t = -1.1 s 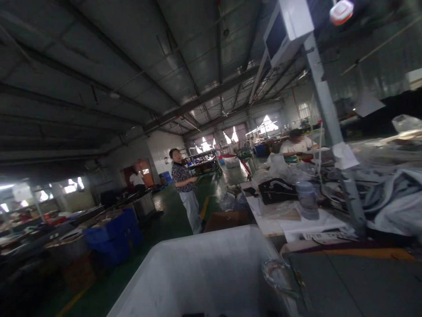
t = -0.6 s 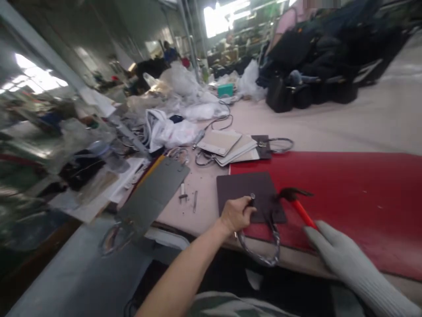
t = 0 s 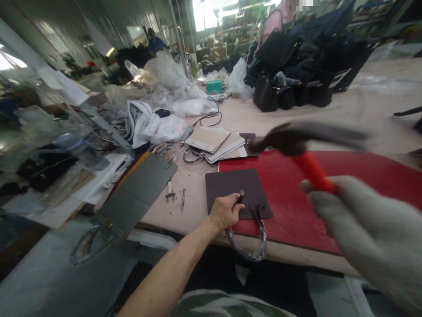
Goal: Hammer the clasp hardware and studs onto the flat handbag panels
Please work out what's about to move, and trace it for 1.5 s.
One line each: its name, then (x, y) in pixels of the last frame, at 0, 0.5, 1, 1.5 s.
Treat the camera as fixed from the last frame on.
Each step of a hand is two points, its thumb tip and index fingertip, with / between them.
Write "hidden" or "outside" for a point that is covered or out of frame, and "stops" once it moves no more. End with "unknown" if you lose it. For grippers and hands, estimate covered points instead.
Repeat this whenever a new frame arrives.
red-handled claw hammer: (323, 180) (320, 190) (317, 200) (314, 211)

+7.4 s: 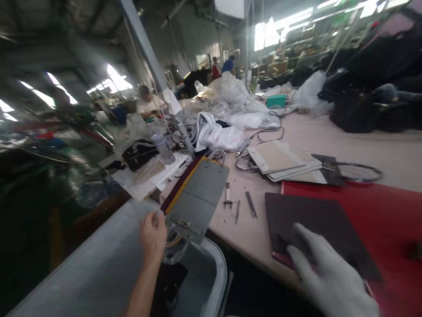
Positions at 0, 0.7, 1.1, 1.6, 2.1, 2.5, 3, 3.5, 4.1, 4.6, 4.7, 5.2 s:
thin round metal punch: (237, 211) (237, 211) (246, 209) (250, 205) (304, 230) (316, 237) (318, 238) (329, 244) (330, 251) (324, 242) (321, 238) (327, 244)
left hand: (166, 215)/(165, 214) (247, 215)/(241, 215) (242, 214)/(241, 214) (258, 208)/(251, 202) (313, 233)/(294, 220) (323, 239)/(311, 233) (320, 240)/(317, 238) (325, 247)/(334, 253) (326, 253)/(335, 258) (322, 246)/(328, 251) (321, 244)/(327, 250) (324, 247)/(329, 252)

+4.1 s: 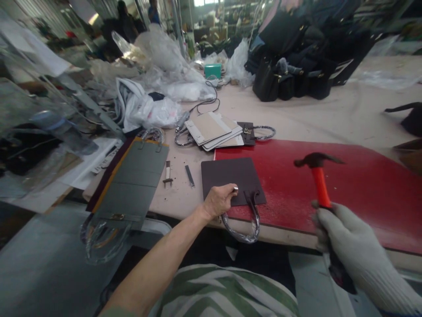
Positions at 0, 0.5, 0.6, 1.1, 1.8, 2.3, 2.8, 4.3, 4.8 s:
red-handled claw hammer: (325, 204) (295, 201) (302, 197) (299, 208) (357, 183) (285, 213) (289, 198) stops
dark brown handbag panel: (232, 181) (232, 181) (232, 181) (232, 181) (232, 181) (232, 181) (232, 181) (228, 191) (220, 191)
left hand: (234, 192)/(238, 193) (232, 188)/(235, 190) (232, 187)/(235, 190) (233, 189)/(236, 191) (234, 191)/(238, 192) (236, 192)/(240, 191) (241, 192)/(241, 192) (210, 213)/(210, 210) (202, 215)/(201, 211)
right hand: (316, 208)/(312, 207) (292, 210)/(298, 224) (297, 205)/(302, 222) (293, 210)/(300, 233) (308, 205)/(302, 205) (292, 228)/(291, 223) unknown

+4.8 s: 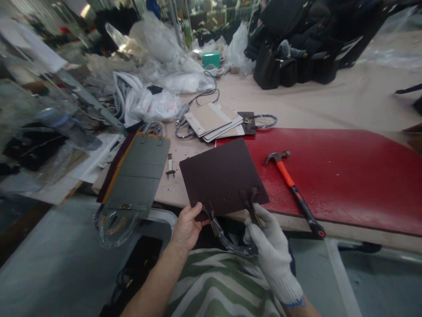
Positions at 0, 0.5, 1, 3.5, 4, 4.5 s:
dark brown handbag panel: (224, 179) (132, 203) (143, 263) stops
grey handbag panel with clasp: (140, 173) (140, 173) (140, 173) (143, 162) (130, 167) (167, 114)
left hand: (206, 201)/(206, 198) (101, 267)/(107, 261) (144, 260)/(145, 264) (121, 215)/(115, 219) (108, 206)/(112, 207) (140, 136)/(140, 148)

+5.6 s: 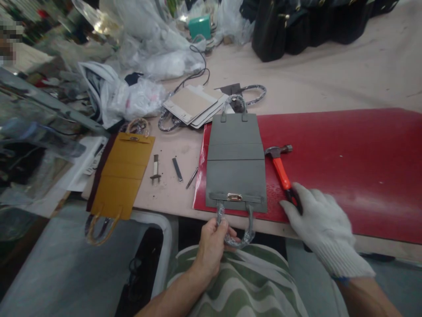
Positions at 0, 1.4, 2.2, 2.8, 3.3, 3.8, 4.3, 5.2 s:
red-handled claw hammer: (286, 183) (323, 187) stops
grey handbag panel with clasp: (236, 161) (240, 162) (240, 162) (240, 162) (243, 169) (247, 170) stops
two-pronged metal punch: (156, 169) (154, 162) (179, 177) (201, 188) (201, 186) (201, 189) (197, 192) (202, 192)
left hand: (229, 216)/(229, 228) (163, 168)/(156, 171) (188, 184)/(188, 180) (213, 193)/(211, 190) (214, 191)/(213, 188) (214, 194)/(213, 190) (209, 199)/(210, 194) (215, 201)/(215, 197)
right hand: (287, 198)/(295, 187) (237, 197)/(239, 181) (238, 203)/(239, 187) unknown

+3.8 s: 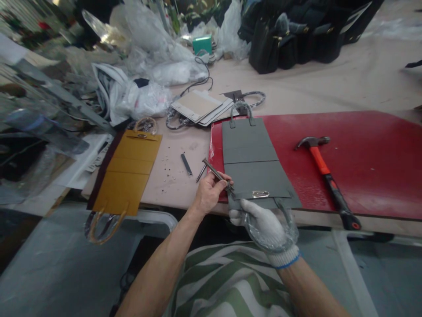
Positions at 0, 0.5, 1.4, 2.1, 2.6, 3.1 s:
grey handbag panel with clasp: (255, 162) (257, 163) (257, 162) (248, 163) (249, 159) (253, 152)
two-pronged metal punch: (218, 175) (220, 173) (225, 173) (221, 180) (221, 181) (229, 166)
left hand: (231, 179)/(228, 178) (229, 181)/(227, 179) (234, 183)/(232, 181) (233, 187)/(230, 185) (231, 191)/(231, 189) (231, 179)/(235, 175)
right hand: (237, 200)/(236, 197) (244, 203)/(240, 200) (241, 199)/(237, 200) (245, 200)/(240, 201) (241, 198)/(238, 209) (241, 190)/(235, 196)

